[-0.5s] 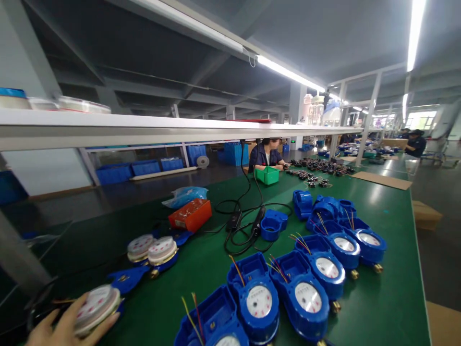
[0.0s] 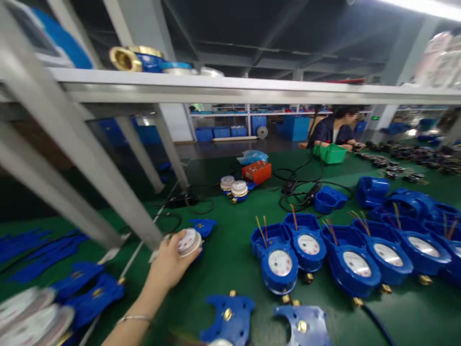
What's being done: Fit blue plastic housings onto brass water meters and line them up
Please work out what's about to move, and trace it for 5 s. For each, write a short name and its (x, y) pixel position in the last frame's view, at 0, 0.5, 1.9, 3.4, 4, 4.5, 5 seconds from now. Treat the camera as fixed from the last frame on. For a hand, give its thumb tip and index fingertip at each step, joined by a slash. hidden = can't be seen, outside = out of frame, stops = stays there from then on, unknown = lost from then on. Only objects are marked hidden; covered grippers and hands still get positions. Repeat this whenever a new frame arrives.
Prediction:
brass water meter with white dial: (222, 340) (222, 340) hidden outside stops
brass water meter with white dial: (189, 242) outside outside stops
blue plastic meter housing: hidden hidden hidden outside outside (251, 334) (252, 339)
left hand: (199, 244)/(187, 231) outside unknown

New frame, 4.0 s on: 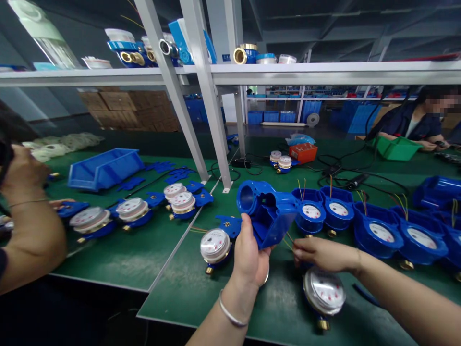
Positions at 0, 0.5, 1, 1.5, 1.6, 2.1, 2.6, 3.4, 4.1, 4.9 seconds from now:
blue plastic meter housing: (265, 211) (282, 218) (283, 217) (291, 237) (298, 240) (314, 241) (311, 242) (322, 231) (322, 237) (324, 224)
left hand: (247, 215)/(259, 211) (266, 218)/(273, 215) (268, 219)/(269, 213) (283, 209)/(288, 212) (294, 213)/(298, 209) (313, 224)/(326, 211) (314, 228)/(329, 220) (331, 207)/(335, 207) (326, 223)/(341, 227) (328, 202)/(325, 196)
right hand: (294, 255)/(299, 265) (310, 236)/(303, 243) (313, 236)/(306, 238) (309, 245)/(307, 252) (308, 252)/(304, 253) (307, 254)/(299, 259) (311, 255)/(307, 258) (311, 247)/(304, 239) (317, 247)/(305, 232) (345, 227)/(325, 214)

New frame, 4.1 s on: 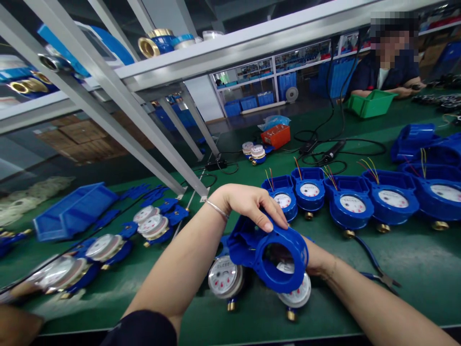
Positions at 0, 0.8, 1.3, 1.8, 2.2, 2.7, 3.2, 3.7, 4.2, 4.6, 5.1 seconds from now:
blue plastic meter housing: (267, 251) (278, 227) (275, 230) (274, 235) (287, 256) (290, 262) (296, 268) stops
left hand: (270, 235)/(291, 231) (275, 205)/(278, 194) unknown
right hand: (275, 254)/(267, 237) (297, 229)/(287, 211) (306, 236)/(294, 220) (302, 246)/(296, 221) (307, 256)/(307, 233) (303, 271)/(310, 242) (315, 265)/(312, 245) (302, 245)/(307, 230) (301, 248)/(306, 231) (300, 245)/(304, 229) (301, 236)/(302, 228)

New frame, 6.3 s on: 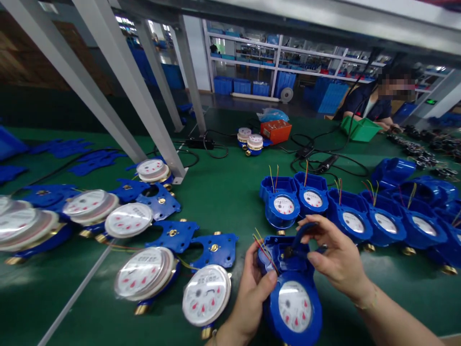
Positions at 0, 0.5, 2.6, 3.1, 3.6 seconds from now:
brass water meter with white dial: (295, 306) (295, 307) (296, 303) (286, 292) (396, 314)
brass water meter with white dial: (207, 294) (207, 294) (200, 305) (214, 283) hidden
blue plastic meter housing: (291, 286) (292, 290) (291, 286) (285, 272) (393, 295)
blue-handled cutting pliers: (301, 240) (295, 241) (332, 255) stops
left hand: (272, 272)/(263, 244) (272, 271)/(263, 244) (218, 336)/(199, 330) unknown
right hand: (306, 254)/(307, 219) (298, 258)/(294, 224) (328, 279)/(317, 259) (320, 292)/(304, 259) (442, 310)/(408, 285)

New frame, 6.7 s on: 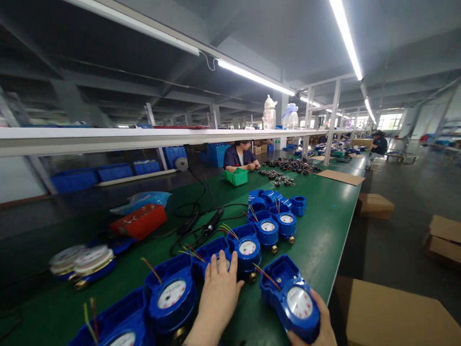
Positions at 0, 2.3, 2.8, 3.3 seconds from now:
brass water meter with white dial: (93, 260) (93, 260) (84, 301) outside
right hand: (295, 327)/(314, 294) outside (67, 313)/(80, 296) outside

